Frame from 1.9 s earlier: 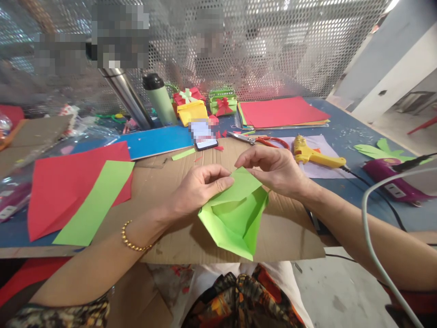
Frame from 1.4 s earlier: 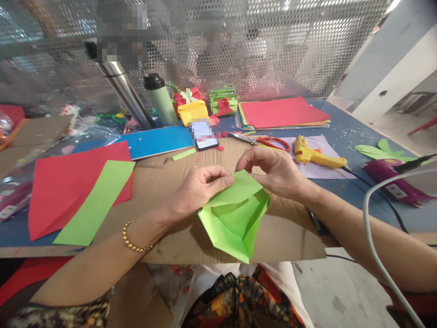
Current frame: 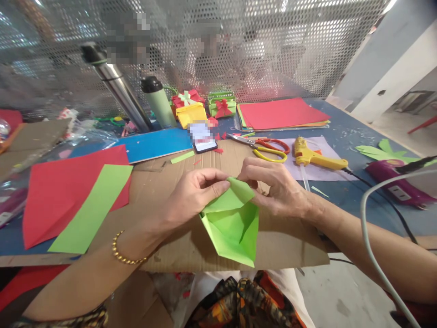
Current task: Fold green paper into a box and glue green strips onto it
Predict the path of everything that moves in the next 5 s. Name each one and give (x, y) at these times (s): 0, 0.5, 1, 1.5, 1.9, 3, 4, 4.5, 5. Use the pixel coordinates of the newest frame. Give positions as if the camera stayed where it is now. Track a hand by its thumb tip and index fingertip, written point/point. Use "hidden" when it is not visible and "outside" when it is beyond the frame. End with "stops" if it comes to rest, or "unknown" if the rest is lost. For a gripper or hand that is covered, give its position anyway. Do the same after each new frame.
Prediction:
folded green paper box: (231, 220) (230, 225) (229, 223) (232, 228) (233, 233) (238, 222) (242, 201) (240, 209) (236, 207)
left hand: (245, 187)/(234, 187) (249, 190)/(232, 191) (241, 185)/(227, 186) (240, 188)/(226, 192) (237, 187)/(219, 200) (241, 184)/(232, 194) (229, 179)/(222, 172) (238, 177)/(228, 182) (233, 176)/(223, 189)
right hand: (240, 184)/(245, 194) (247, 191)/(244, 197) (250, 179)/(248, 183) (233, 186)/(238, 192) (233, 187)/(241, 196) (242, 161)/(245, 184) (238, 166)/(249, 176) (237, 172)/(243, 180) (237, 165)/(240, 177)

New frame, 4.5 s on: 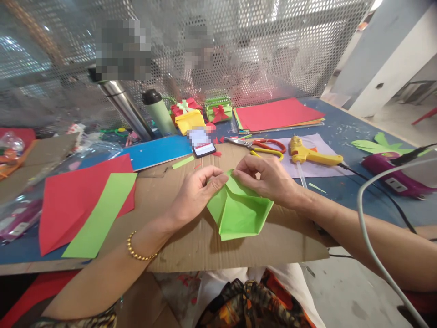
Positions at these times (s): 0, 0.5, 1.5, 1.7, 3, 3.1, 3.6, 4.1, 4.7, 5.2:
folded green paper box: (239, 208) (235, 206) (235, 211) (237, 213) (225, 171) (224, 171) (222, 170) (224, 181) (227, 180) (227, 184)
left hand: (234, 177)/(226, 183) (230, 177)/(222, 190) (236, 183)/(232, 188) (240, 190)/(237, 183) (260, 217)/(254, 191) (247, 206)/(254, 197) (216, 173)/(223, 170) (221, 171)/(223, 172) (217, 168)/(222, 164) (222, 176)/(228, 162)
right hand: (234, 173)/(241, 180) (233, 167)/(238, 178) (232, 174)/(232, 173) (232, 172)/(234, 173) (244, 156)/(240, 156) (242, 158)/(241, 159) (242, 180)/(228, 172) (236, 171)/(239, 175) (237, 165)/(238, 169) (231, 173)/(229, 170)

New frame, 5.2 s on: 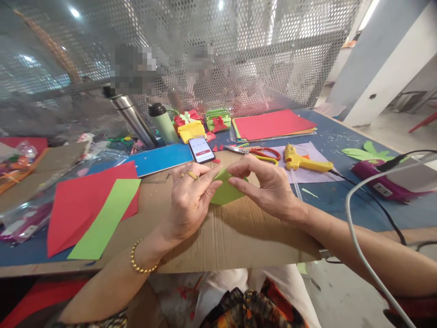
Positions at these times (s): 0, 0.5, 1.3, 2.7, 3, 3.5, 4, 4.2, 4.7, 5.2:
left hand: (219, 180)/(224, 169) (220, 178)/(216, 180) (223, 183)/(219, 181) (221, 183)/(223, 176) (222, 183)/(224, 173) (220, 180)/(221, 177) (220, 181)/(224, 174) (221, 181)/(225, 174) (220, 180)/(224, 173) (219, 180)/(222, 169)
right hand: (227, 179)/(226, 175) (229, 180)/(225, 181) (227, 182)/(220, 173) (233, 180)/(209, 170) (233, 181)/(208, 171) (228, 182)/(212, 178) (229, 179)/(223, 178) (229, 178)/(221, 180) (229, 181)/(221, 182) (230, 182)/(224, 179)

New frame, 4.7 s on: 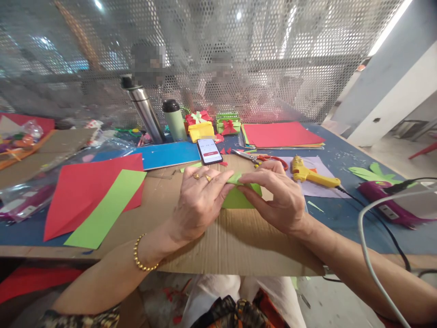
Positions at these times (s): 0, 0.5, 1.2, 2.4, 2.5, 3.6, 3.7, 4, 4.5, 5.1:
folded green paper box: (238, 192) (237, 189) (235, 191) (237, 190) (236, 190) (230, 188) stops
left hand: (233, 182)/(236, 175) (231, 182)/(236, 172) (230, 180)/(236, 172) (234, 185)/(239, 170) (232, 182)/(237, 172) (228, 176)/(231, 169) (228, 177)/(231, 169) (225, 176)/(234, 167) (224, 177)/(235, 169) (222, 176)/(237, 164)
right hand: (241, 184)/(235, 184) (241, 185)/(238, 181) (239, 183)/(231, 182) (236, 180)/(240, 175) (235, 179)/(238, 175) (233, 174)/(227, 173) (234, 173)/(226, 173) (234, 173)/(227, 175) (232, 173)/(228, 175) (233, 175)/(218, 174)

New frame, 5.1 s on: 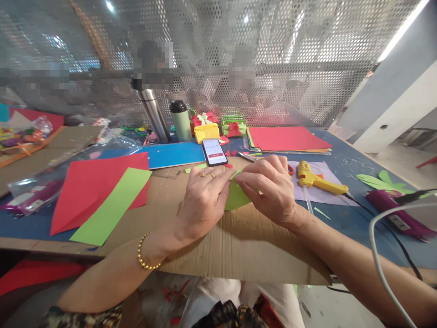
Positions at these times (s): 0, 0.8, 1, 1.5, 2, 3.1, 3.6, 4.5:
folded green paper box: (237, 192) (238, 192) (239, 192) (240, 192) (240, 192) (240, 192) (223, 175) (237, 176)
left hand: (230, 179)/(246, 168) (230, 179)/(246, 169) (232, 182)/(242, 174) (233, 183)/(242, 176) (230, 177)/(240, 177) (227, 169)/(233, 175) (207, 148)/(209, 151) (225, 166)/(224, 161)
right hand: (241, 178)/(227, 177) (236, 177)/(235, 177) (237, 177)/(239, 179) (236, 178)/(242, 180) (239, 175)/(242, 175) (258, 160)/(243, 164) (241, 176)/(249, 177) (254, 171)/(246, 174)

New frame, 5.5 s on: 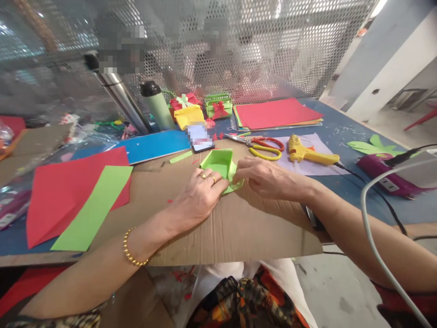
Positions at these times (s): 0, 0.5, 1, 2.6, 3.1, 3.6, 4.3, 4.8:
folded green paper box: (221, 169) (221, 170) (213, 168) (212, 171) stops
yellow hot glue gun: (307, 154) (307, 154) (307, 154) (277, 163) hidden hidden (268, 169) (264, 169)
left hand: (220, 186)/(226, 187) (222, 192)/(231, 189) (226, 189)/(228, 191) (220, 181)/(235, 179) (226, 183)/(234, 183) (226, 184)/(236, 182) (226, 183)/(235, 182) (223, 184)/(232, 186)
right hand: (253, 179)/(237, 189) (255, 169)/(239, 179) (325, 116)/(300, 120) (283, 179)/(281, 180) unknown

